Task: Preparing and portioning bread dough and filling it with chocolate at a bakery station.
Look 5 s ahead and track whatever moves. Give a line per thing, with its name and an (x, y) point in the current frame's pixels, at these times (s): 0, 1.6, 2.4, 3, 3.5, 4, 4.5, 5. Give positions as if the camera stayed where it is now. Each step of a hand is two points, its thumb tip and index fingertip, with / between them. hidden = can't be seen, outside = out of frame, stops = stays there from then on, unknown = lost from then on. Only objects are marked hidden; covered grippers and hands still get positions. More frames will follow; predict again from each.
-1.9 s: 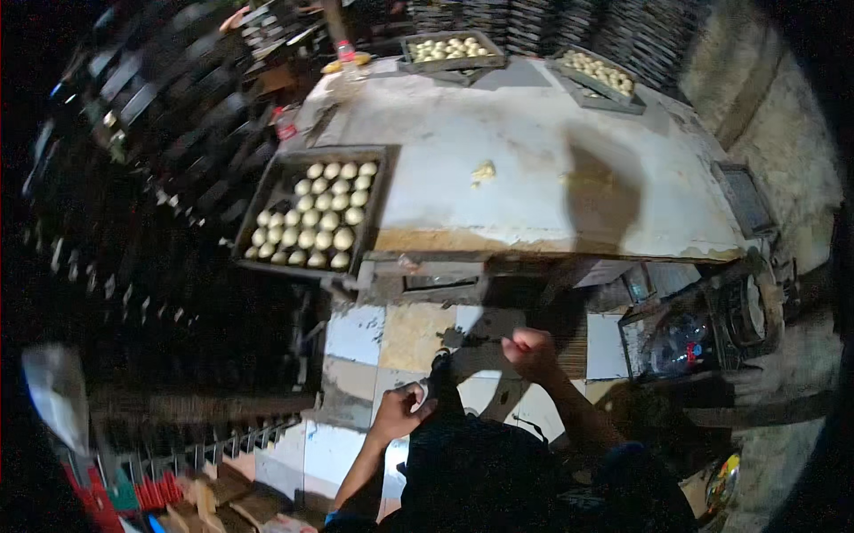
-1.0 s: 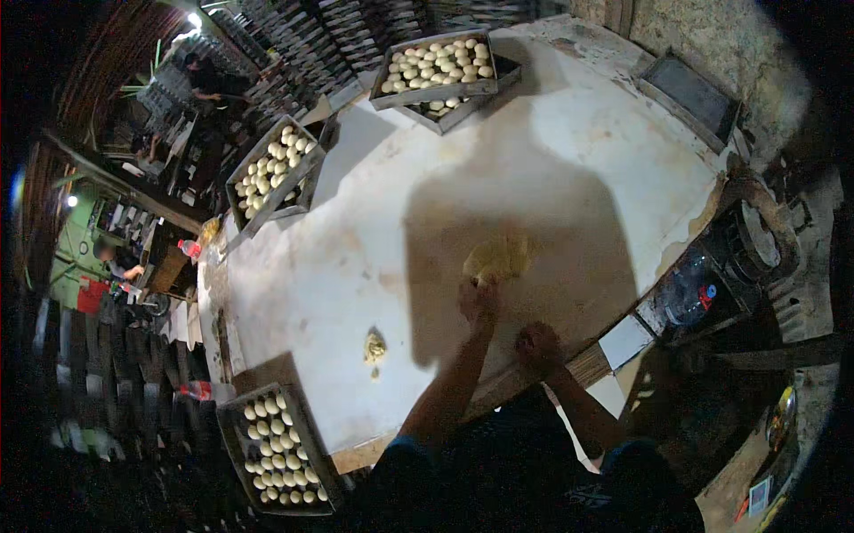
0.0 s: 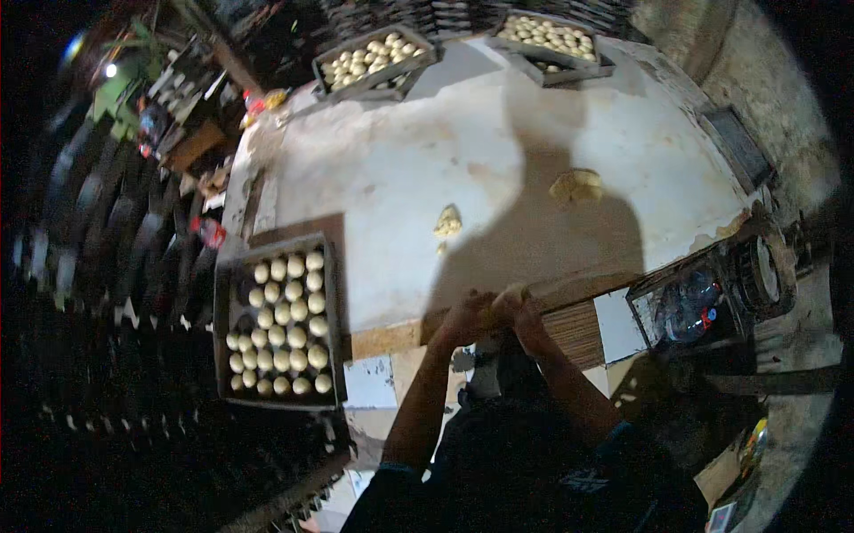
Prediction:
left hand: (500, 316)/(497, 299) (374, 268)/(374, 267) (398, 291)/(400, 281) (454, 279)/(450, 280) (436, 296)/(422, 276) (408, 307)/(406, 300) (420, 312)/(413, 295) (237, 354)/(229, 344)
right hand: (505, 306)/(511, 292) (509, 214)/(514, 210) (393, 276)/(405, 276) (535, 246)/(546, 248) (520, 266)/(520, 255) (503, 271)/(505, 257) (510, 244)/(513, 240) (260, 315)/(251, 296)

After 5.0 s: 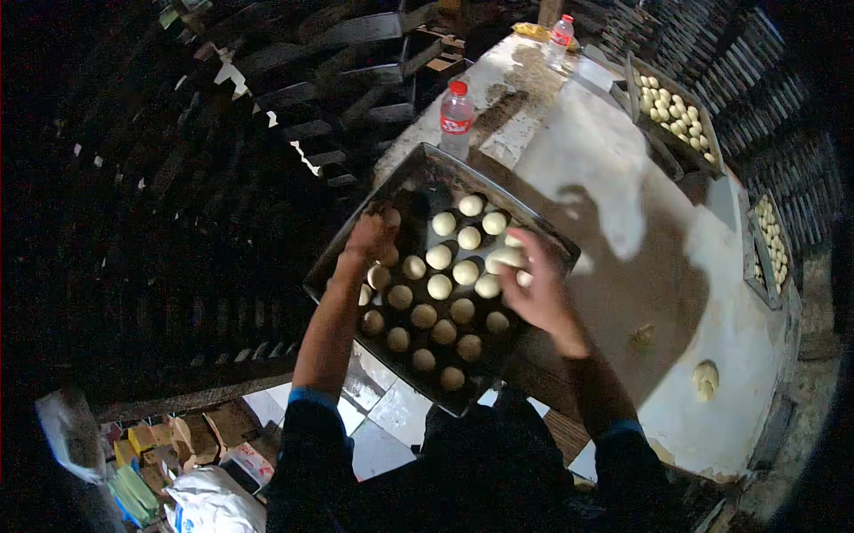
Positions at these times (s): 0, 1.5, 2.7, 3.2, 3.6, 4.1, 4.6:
left hand: (388, 234)/(387, 214) (672, 377)/(665, 363) (571, 345)/(576, 326) (590, 336)/(590, 328) (527, 333)/(534, 328) (571, 365)/(582, 352) (408, 215)/(395, 179)
right hand: (505, 271)/(513, 242) (672, 411)/(676, 413) (655, 412)/(657, 410) (647, 390)/(654, 381) (661, 388)/(666, 382) (671, 390)/(669, 390) (467, 208)/(471, 186)

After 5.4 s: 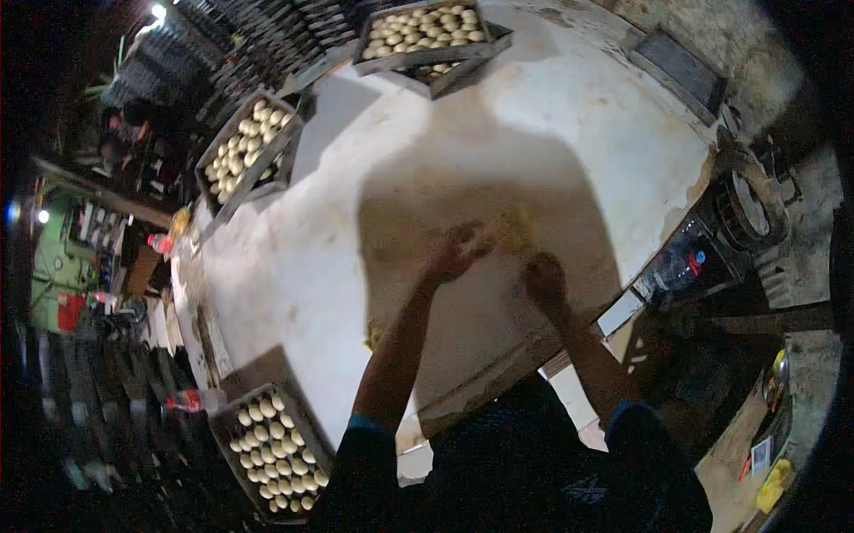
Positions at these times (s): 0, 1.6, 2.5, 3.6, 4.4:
left hand: (490, 253)/(475, 226) (382, 399)/(372, 390) (385, 404)/(389, 400) (361, 362)/(365, 351) (397, 345)/(358, 335)
right hand: (525, 273)/(531, 272) (496, 343)/(501, 326) (463, 325)/(459, 317) (353, 359)/(359, 351) (444, 314)/(447, 306)

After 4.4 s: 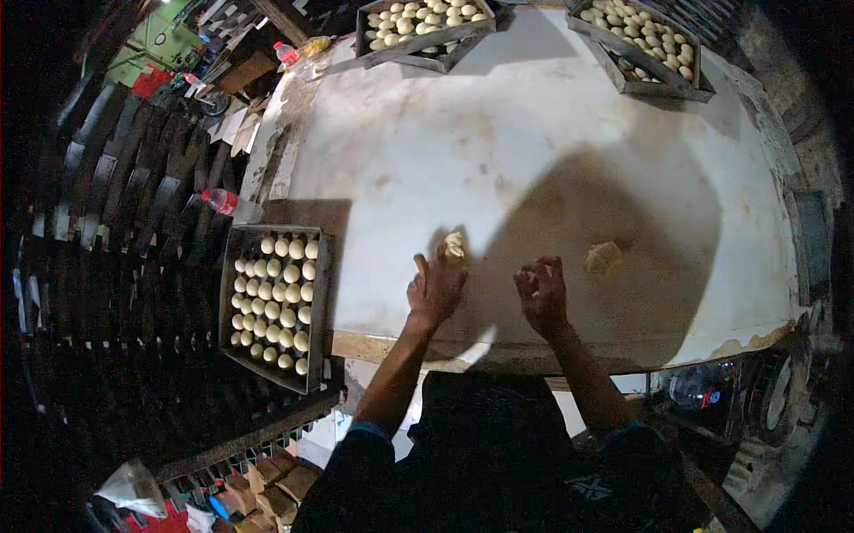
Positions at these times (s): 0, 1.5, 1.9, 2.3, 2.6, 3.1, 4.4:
large lump of dough: (603, 259) (603, 259) (603, 259) (603, 259) (603, 259) (553, 243) hidden
left hand: (459, 272)/(432, 240) (268, 267)/(264, 260) (243, 271)/(221, 259) (257, 227)/(247, 218) (568, 251)/(564, 224) (559, 262)/(551, 234) (423, 306)/(421, 292)
right hand: (522, 275)/(529, 270) (467, 273)/(467, 254) (257, 257)/(251, 247) (459, 265)/(465, 259) (601, 294)/(605, 295) (594, 285)/(594, 279) (554, 314)/(558, 304)

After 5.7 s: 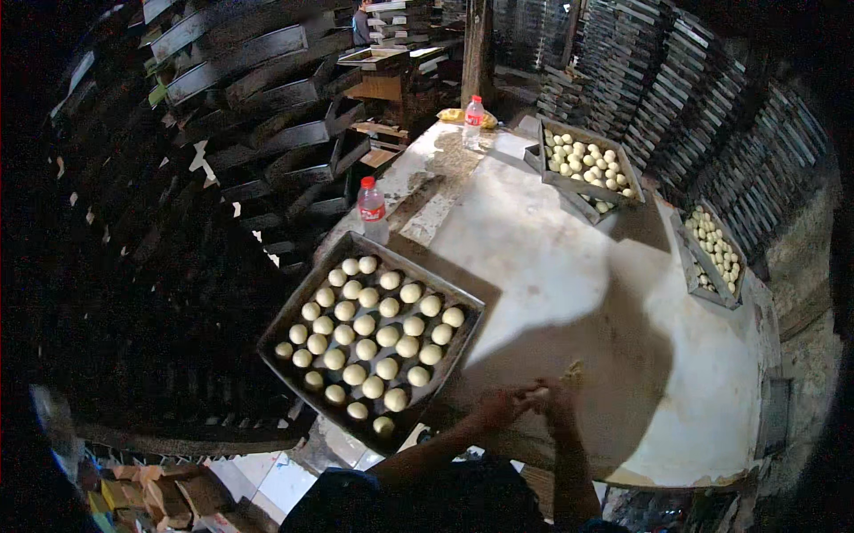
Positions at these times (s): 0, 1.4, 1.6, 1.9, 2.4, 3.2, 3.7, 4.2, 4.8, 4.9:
left hand: (530, 403)/(528, 396) (518, 375)/(515, 361) (505, 401)/(507, 387) (522, 372)/(521, 360) (378, 307)/(371, 283) (279, 384)/(269, 379) (485, 383)/(484, 377) (510, 387)/(507, 379) (507, 382)/(506, 375) (506, 381)/(505, 375)
right hand: (550, 385)/(544, 385) (608, 401)/(614, 401) (602, 426)/(607, 422) (620, 384)/(626, 384) (618, 428)/(620, 423) (448, 392)/(449, 378) (557, 381)/(561, 367) (610, 421)/(617, 415) (601, 386)/(609, 382) (592, 399)/(601, 395)

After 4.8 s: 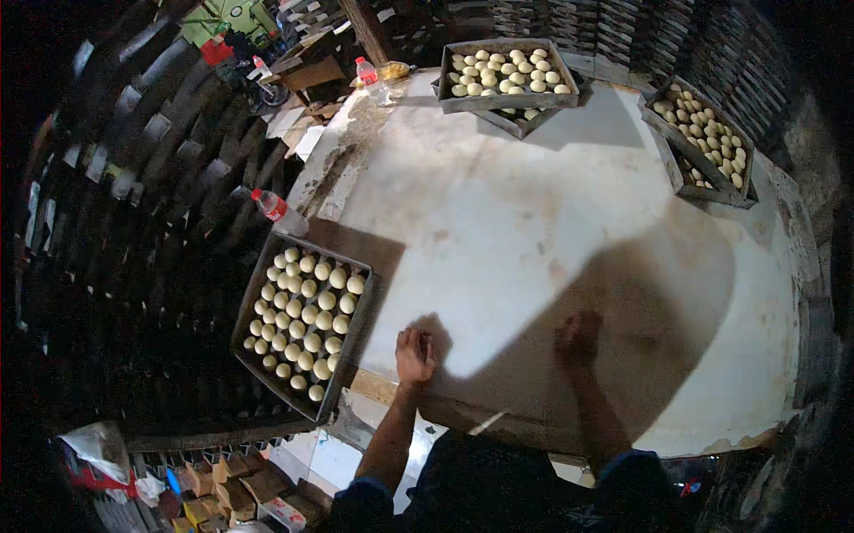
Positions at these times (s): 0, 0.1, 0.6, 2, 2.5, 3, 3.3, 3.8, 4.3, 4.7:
metal tray of dough balls: (303, 321) (303, 321) (303, 321) (303, 321) (303, 321) (303, 321) (303, 321) (303, 321) (329, 325) (335, 332)
round dough ball: hidden hidden hidden hidden hidden hidden hidden (337, 372) (358, 396) (358, 396)
round dough ball: hidden hidden hidden hidden hidden hidden hidden (320, 384) (412, 388) (412, 388)
left hand: (427, 342)/(425, 335) (425, 341)/(423, 335) (438, 340)/(437, 330) (536, 417)/(545, 396) (484, 383)/(464, 345) (461, 397)/(460, 369) (387, 399)/(391, 378) (280, 376)/(263, 357) (306, 399)/(291, 389) (325, 410)/(309, 404)
right hand: (555, 333)/(567, 327) (546, 350)/(557, 344) (566, 329)/(574, 326) (568, 370)/(581, 374) (579, 350)/(589, 348) (588, 322)/(598, 320) (599, 361)/(604, 358) (320, 397)/(318, 382) (492, 330)/(496, 315) (514, 340)/(516, 339)

